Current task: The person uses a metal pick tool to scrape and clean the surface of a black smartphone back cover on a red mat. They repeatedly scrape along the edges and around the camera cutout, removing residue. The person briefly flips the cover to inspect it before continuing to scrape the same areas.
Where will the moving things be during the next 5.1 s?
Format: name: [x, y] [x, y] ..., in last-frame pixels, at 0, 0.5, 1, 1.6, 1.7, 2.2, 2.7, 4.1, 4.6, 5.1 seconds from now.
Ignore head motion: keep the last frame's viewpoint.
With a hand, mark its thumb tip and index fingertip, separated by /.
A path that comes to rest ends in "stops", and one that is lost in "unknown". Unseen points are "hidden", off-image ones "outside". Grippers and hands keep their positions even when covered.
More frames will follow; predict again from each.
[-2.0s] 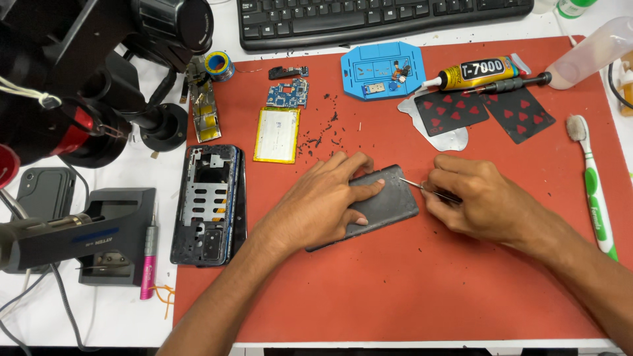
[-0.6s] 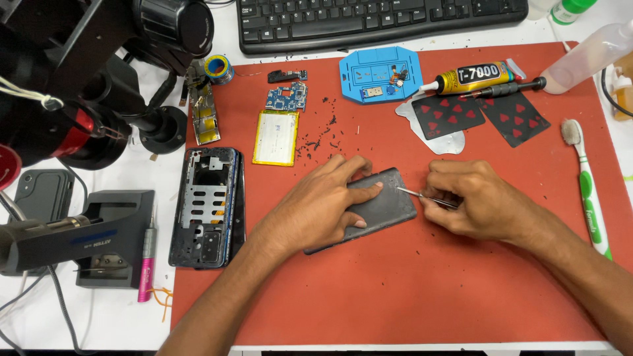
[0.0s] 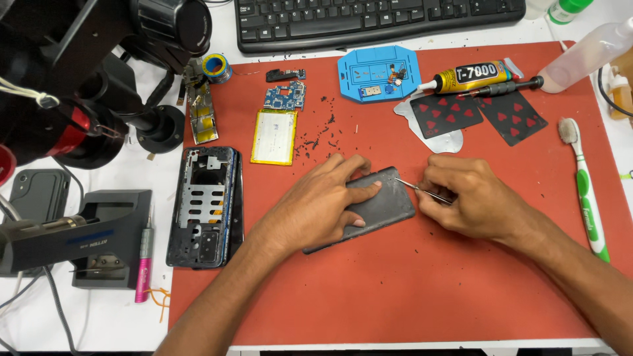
black smartphone back cover: [354, 210] [355, 210] [354, 210] [355, 210] [355, 209] [355, 209] [358, 209] [393, 163] [385, 142] [390, 147]
metal tweezers (pick tool): [435, 196] [434, 194] [433, 195] [432, 192] [432, 198] [432, 194] [434, 194] [486, 161] [483, 162] [483, 175]
left hand: [362, 222]/[380, 190] [363, 222]/[380, 189] [363, 223]/[379, 186] [362, 223]/[378, 188] [363, 223]/[381, 187] [363, 223]/[379, 188] [372, 230]/[382, 186] [361, 183]/[364, 143] [365, 163]/[325, 107] [332, 141]/[325, 102]
right hand: [423, 188]/[432, 197] [419, 186]/[430, 194] [415, 188]/[429, 194] [411, 189]/[426, 194] [413, 189]/[426, 194] [416, 185]/[428, 193] [417, 186]/[428, 191] [441, 158]/[458, 154] [438, 163]/[460, 161] [447, 176]/[468, 177]

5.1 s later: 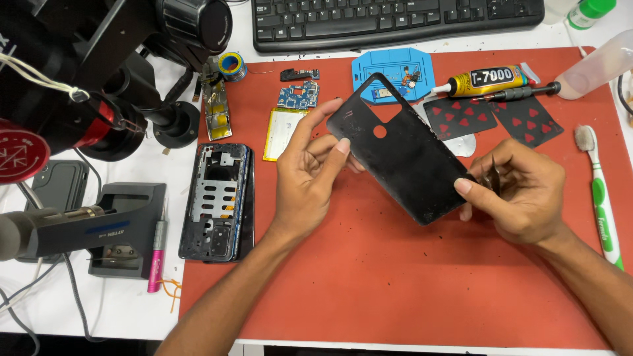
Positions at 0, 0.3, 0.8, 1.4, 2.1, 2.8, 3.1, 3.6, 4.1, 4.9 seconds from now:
black smartphone back cover: [402, 150] [398, 154] [392, 166] [396, 226] [391, 243] [391, 248] stops
metal tweezers (pick tool): [494, 182] [491, 189] [477, 182] [477, 172] [444, 206] [442, 212] [443, 211] [452, 211] [451, 210] [446, 200]
left hand: [345, 143]/[339, 104] [348, 147]/[340, 105] [357, 156]/[344, 108] [385, 181]/[395, 148] [395, 227]/[387, 183] [398, 232]/[393, 184] [397, 233]/[392, 182] [390, 230]/[390, 185] [397, 232]/[392, 184] [378, 212]/[392, 186]
right hand: [458, 181]/[479, 184] [454, 188]/[473, 188] [443, 186]/[453, 185] [450, 163]/[446, 149] [417, 199]/[417, 196] [411, 208]/[412, 205] [414, 206]/[422, 212] [414, 208]/[422, 217] [411, 206]/[418, 211] [413, 215]/[407, 215]

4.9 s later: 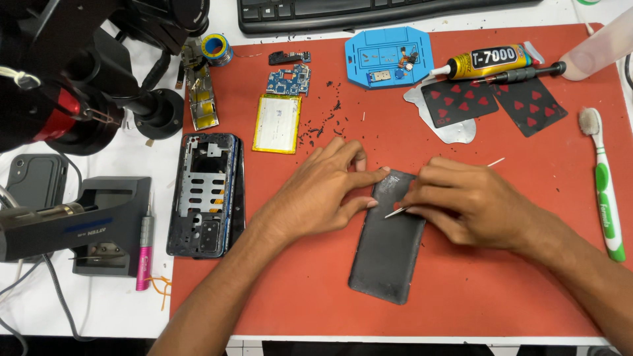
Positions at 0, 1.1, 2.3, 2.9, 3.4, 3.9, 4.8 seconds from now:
metal tweezers (pick tool): [445, 188] [418, 195] [415, 203] [445, 172] [426, 183] [456, 161] [463, 149]
left hand: [374, 201]/[389, 174] [374, 205]/[389, 172] [372, 204]/[386, 174] [377, 234]/[392, 155] [377, 247]/[388, 161] [377, 248]/[388, 161] [379, 250]/[345, 176]
right hand: [410, 204]/[404, 204] [388, 217]/[383, 222] [387, 221]/[386, 229] [419, 179]/[415, 192] [401, 197]/[394, 202] [430, 161]/[423, 177] [436, 145]/[428, 153]

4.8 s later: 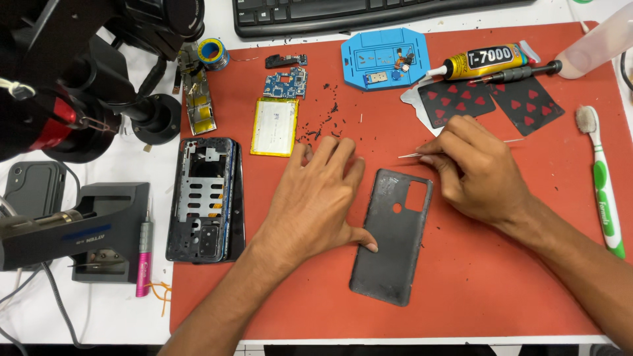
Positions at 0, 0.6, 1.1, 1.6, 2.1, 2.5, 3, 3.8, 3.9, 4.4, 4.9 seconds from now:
black smartphone back cover: [391, 237] [394, 238] [393, 237] [394, 236] [393, 240] [394, 244] [394, 245] [392, 231] [392, 230] [415, 225] [414, 239]
metal tweezers (pick tool): [459, 148] [470, 150] [468, 145] [472, 150] [459, 173] [467, 155] [462, 162] [457, 156] [454, 162] [445, 181] [447, 173]
left hand: [378, 251]/[342, 177] [377, 251]/[384, 171] [386, 254]/[381, 174] [394, 256]/[404, 180] [398, 263]/[400, 178] [402, 254]/[396, 178] [404, 256]/[390, 177] [377, 197]/[377, 155] [375, 195]/[375, 162] [378, 199]/[384, 173] [378, 204]/[342, 205]
right hand: [432, 145]/[425, 153] [446, 156]/[433, 160] [475, 163]/[456, 177] [483, 177]/[452, 182] [465, 164]/[447, 179] [445, 166]/[431, 179] [450, 174]/[436, 190] [442, 158]/[433, 157] [430, 172]/[424, 161] [418, 192]/[405, 160] [423, 186]/[408, 148]

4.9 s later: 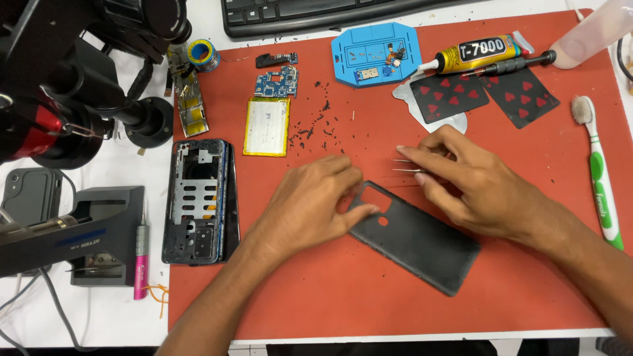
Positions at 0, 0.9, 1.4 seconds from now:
metal tweezers (pick tool): [440, 170] [416, 211] [417, 209]
left hand: [372, 203]/[336, 205] [379, 181]/[358, 188] [378, 180]/[360, 190]
right hand: [417, 184]/[400, 146] [407, 211]/[413, 209] [401, 204]/[409, 209]

